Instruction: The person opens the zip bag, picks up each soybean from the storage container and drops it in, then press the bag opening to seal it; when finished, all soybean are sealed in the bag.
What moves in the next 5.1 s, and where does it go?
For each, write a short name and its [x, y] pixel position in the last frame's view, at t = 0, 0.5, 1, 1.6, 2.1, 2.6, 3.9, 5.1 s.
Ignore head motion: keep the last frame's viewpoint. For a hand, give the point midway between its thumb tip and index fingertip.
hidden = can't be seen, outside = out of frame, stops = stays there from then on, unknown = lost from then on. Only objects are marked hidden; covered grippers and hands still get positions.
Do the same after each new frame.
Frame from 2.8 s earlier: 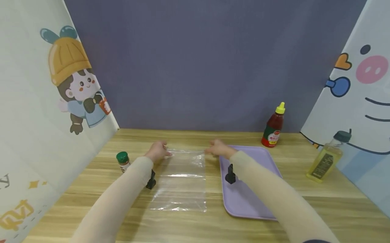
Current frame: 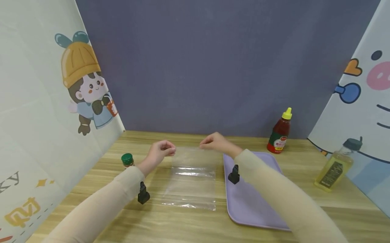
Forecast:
clear plastic zip bag: [191, 178] [191, 178] [191, 179] [192, 180] [192, 181] [192, 182] [195, 183] [194, 186]
left hand: [176, 149] [178, 147] [190, 149] [191, 152] [194, 154] [195, 155] [202, 172] [198, 165]
right hand: [202, 147] [199, 150] [197, 151] [196, 152] [197, 153] [197, 153] [201, 149] [210, 160]

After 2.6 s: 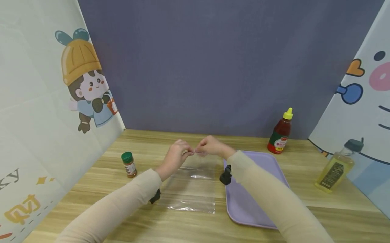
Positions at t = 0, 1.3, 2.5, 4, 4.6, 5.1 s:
left hand: [195, 154] [202, 171] [198, 165] [188, 160] [189, 163] [189, 163]
right hand: [197, 153] [201, 149] [210, 160] [214, 155] [246, 156] [254, 165]

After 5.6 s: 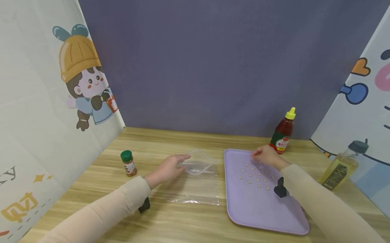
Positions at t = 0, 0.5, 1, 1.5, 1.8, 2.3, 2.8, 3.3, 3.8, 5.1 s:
soybean: [252, 158] [234, 150] [210, 154] [201, 155] hidden hidden hidden hidden hidden hidden
soybean: [247, 165] [247, 165] [247, 165] [247, 165] [247, 165] [247, 165] [247, 165] [247, 165] [247, 165] [204, 154]
right hand: [255, 159] [236, 151] [212, 155] [203, 156] [207, 154] [227, 154] [242, 155] [250, 165] [249, 165] [206, 156]

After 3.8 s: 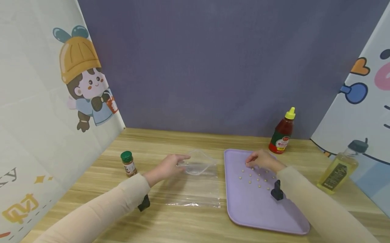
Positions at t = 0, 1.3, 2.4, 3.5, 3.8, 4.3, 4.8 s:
soybean: [247, 165] [204, 154] hidden hidden hidden hidden hidden
soybean: [243, 171] [243, 171] [243, 171] [242, 165] [238, 158] [221, 155] [203, 156]
right hand: [249, 165] [206, 156] [241, 162] [243, 164] [240, 159] [224, 156] [205, 158]

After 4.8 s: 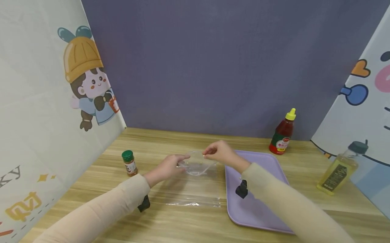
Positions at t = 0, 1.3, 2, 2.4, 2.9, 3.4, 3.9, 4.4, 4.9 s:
soybean: hidden [259, 169] [260, 168] [262, 165] [251, 151] [225, 146] [203, 153] hidden hidden
right hand: [206, 157] [257, 161] [263, 169] [265, 166] [254, 152] [227, 147] [205, 155] [212, 152] [235, 156]

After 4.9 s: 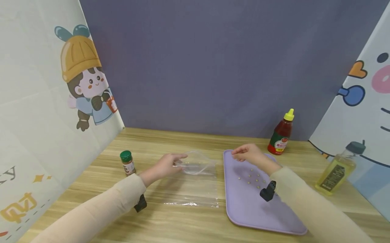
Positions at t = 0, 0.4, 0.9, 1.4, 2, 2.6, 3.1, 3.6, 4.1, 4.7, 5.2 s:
soybean: [239, 178] [239, 178] [238, 177] [235, 172] [218, 158] [202, 154] hidden hidden hidden hidden hidden
soybean: [252, 170] [252, 170] [252, 170] [252, 170] [252, 170] [252, 170] [252, 170] [252, 170] [252, 170] [252, 166] [239, 158]
right hand: [234, 157] [241, 176] [240, 179] [238, 173] [220, 159] [204, 155] [223, 155] [249, 162] [254, 170] [254, 167] [242, 158]

